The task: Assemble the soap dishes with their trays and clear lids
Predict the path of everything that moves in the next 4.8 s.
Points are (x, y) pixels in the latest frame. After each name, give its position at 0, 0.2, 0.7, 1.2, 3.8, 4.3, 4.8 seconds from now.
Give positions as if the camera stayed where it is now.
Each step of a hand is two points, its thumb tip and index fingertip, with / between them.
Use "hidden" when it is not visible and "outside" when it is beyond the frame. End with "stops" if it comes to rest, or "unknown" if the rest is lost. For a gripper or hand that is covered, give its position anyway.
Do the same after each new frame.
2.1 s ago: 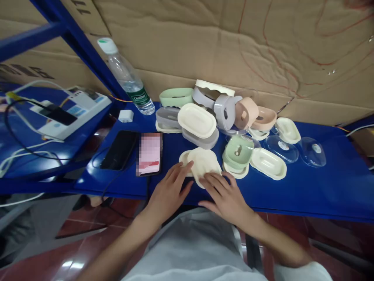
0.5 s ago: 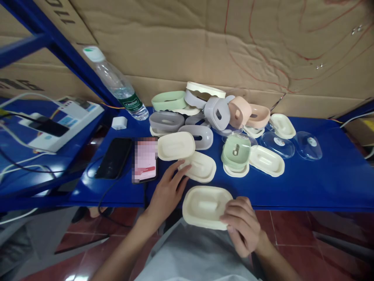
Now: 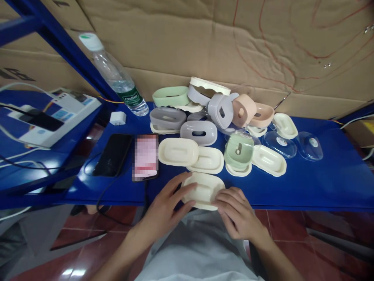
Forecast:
green soap dish: (239, 151) (239, 151) (239, 151) (239, 151) (239, 151) (239, 151) (252, 166)
left hand: (191, 199)/(197, 186) (196, 209)/(198, 192) (199, 203)/(199, 190) (199, 203)/(198, 190) (198, 201)/(200, 189) (194, 207)/(193, 199) (191, 205)/(194, 194)
right hand: (224, 211)/(213, 207) (220, 208)/(212, 206) (221, 199)/(216, 196) (220, 196)/(215, 194) unknown

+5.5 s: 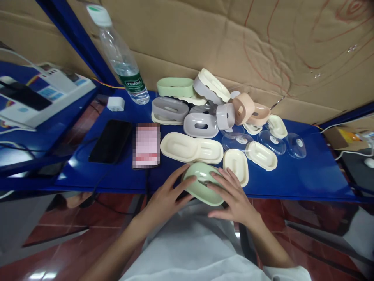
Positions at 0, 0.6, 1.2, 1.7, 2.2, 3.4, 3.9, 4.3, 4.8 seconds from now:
green soap dish: (204, 183) (204, 180) (203, 179) (203, 179) (204, 178) (203, 185) (211, 188) (309, 175) (299, 167)
clear lid with sticker: (237, 142) (237, 142) (237, 142) (237, 142) (250, 152) (205, 182) (214, 186) (314, 174) (304, 165)
cream soap tray: (180, 147) (180, 147) (180, 147) (180, 147) (180, 147) (180, 147) (180, 147) (180, 146) (200, 172)
left hand: (191, 192)/(196, 180) (190, 195)/(194, 187) (191, 193)/(193, 186) (191, 193)/(193, 186) (192, 193)/(194, 185) (190, 195)/(192, 176) (191, 196)/(192, 177) (188, 170)/(195, 157) (200, 198)/(217, 190)
right hand: (208, 214)/(208, 186) (209, 203)/(206, 191) (226, 187)/(226, 167) (245, 157)/(256, 130) (251, 167)/(259, 139) (204, 201)/(206, 175) (215, 202)/(221, 180) (296, 179)/(328, 175) (285, 177)/(306, 167)

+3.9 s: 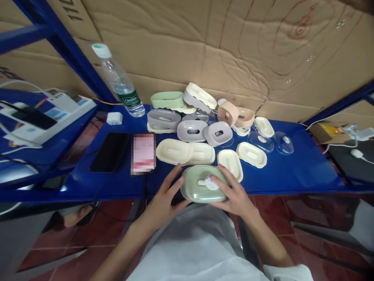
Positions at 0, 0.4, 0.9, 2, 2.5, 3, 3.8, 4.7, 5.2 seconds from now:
green soap dish: (204, 186) (296, 168) (287, 161) stops
clear lid with sticker: (205, 183) (300, 166) (291, 159) stops
cream soap tray: (174, 151) (174, 150) (192, 172) (195, 177) hidden hidden hidden hidden hidden
lilac soap dish: (218, 133) (218, 133) (218, 133) (210, 141) (195, 174) (197, 180) (196, 180) (195, 181) (200, 183)
clear lid with sticker: hidden hidden hidden (215, 131) (215, 131) (215, 131) (222, 153) (194, 177) (201, 179)
left hand: (187, 197)/(185, 177) (183, 172)/(188, 159) (194, 196)/(209, 187) (185, 192)/(181, 175) (184, 194)/(184, 176) (184, 195)/(188, 185) (192, 196)/(183, 173) (188, 196)/(180, 173) (186, 198)/(178, 173)
right hand: (209, 200)/(212, 177) (285, 172)/(314, 166) (274, 171)/(290, 159) (215, 157)/(208, 146) (192, 193)/(187, 182) (207, 198)/(200, 185) (242, 169)/(241, 169) (202, 198)/(199, 178) (210, 199)/(213, 179)

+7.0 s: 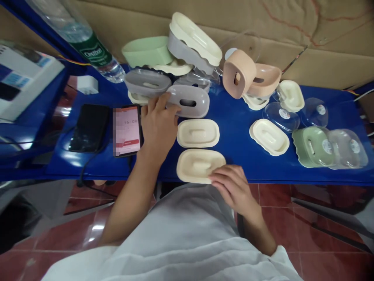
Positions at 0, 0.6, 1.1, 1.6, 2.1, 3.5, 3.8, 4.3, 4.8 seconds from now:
cream soap tray: (201, 165) (193, 159) (189, 162) (194, 165) (191, 172) (192, 171) (190, 172) hidden hidden
lilac soap dish: (188, 101) (184, 143) (186, 148) (189, 154) (189, 163) (189, 158) (187, 158) (186, 166) (183, 167)
clear lid with sticker: (282, 117) (282, 117) (282, 117) (282, 117) (282, 117) hidden (289, 124) (188, 160) (184, 162)
left hand: (177, 114)/(181, 109) (170, 164)/(177, 159) (176, 166)/(181, 158) (176, 169)/(183, 157) (178, 172)/(184, 162) (178, 172)/(182, 162) (179, 171)/(177, 161) (180, 175)/(161, 142) (181, 174)/(165, 141)
right hand: (216, 182)/(210, 178) (212, 167)/(210, 151) (205, 166)/(202, 152) (211, 166)/(210, 153) (205, 173)/(203, 155) unknown

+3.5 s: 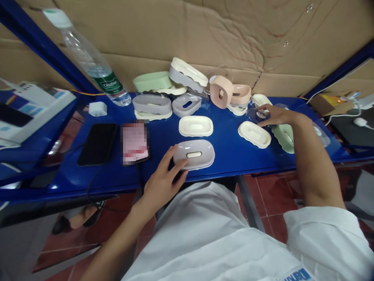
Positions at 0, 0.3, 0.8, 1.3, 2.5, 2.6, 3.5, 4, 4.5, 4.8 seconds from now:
lilac soap dish: (194, 154) (192, 154) (194, 158) (191, 159) (194, 157) (194, 157) (205, 154) (300, 105) (298, 110) (298, 110)
clear lid with sticker: hidden (263, 114) (194, 155) (191, 156) (194, 154) (194, 154) (206, 151) (302, 102) (300, 106) (300, 106)
left hand: (185, 171)/(188, 160) (185, 170)/(183, 160) (187, 174)/(169, 143) (187, 173)/(171, 143) (185, 170)/(181, 147) (185, 170)/(180, 147) (186, 171)/(177, 145) (185, 170)/(185, 150) (185, 170)/(187, 160) (185, 170)/(187, 158)

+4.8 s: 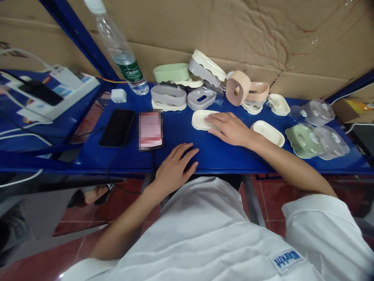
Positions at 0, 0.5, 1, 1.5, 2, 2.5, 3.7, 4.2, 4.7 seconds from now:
cream soap tray: (206, 120) (209, 122) (202, 140) (204, 155) (204, 155) (204, 155) (205, 156) (203, 155) hidden
lilac soap dish: (201, 98) (196, 101) (207, 128) (201, 142) (201, 142) (201, 143) (202, 144) (199, 142) (201, 146)
clear lid with sticker: hidden hidden (197, 97) (197, 97) (197, 97) (197, 97) (191, 93) (189, 86) (202, 137)
left hand: (195, 161)/(198, 150) (195, 162)/(198, 150) (194, 161)/(196, 142) (194, 160)/(198, 148) (193, 161)/(197, 149) (193, 161)/(197, 150) (193, 162)/(197, 150) (191, 159)/(192, 146) (191, 159)/(184, 141)
right hand: (210, 129)/(205, 117) (201, 106)/(198, 105) (208, 142)/(200, 131) (207, 143)/(198, 139) (208, 101)/(207, 89) (198, 90)/(200, 80) (198, 103)/(187, 79) (187, 110)/(186, 77) (204, 154)/(197, 129)

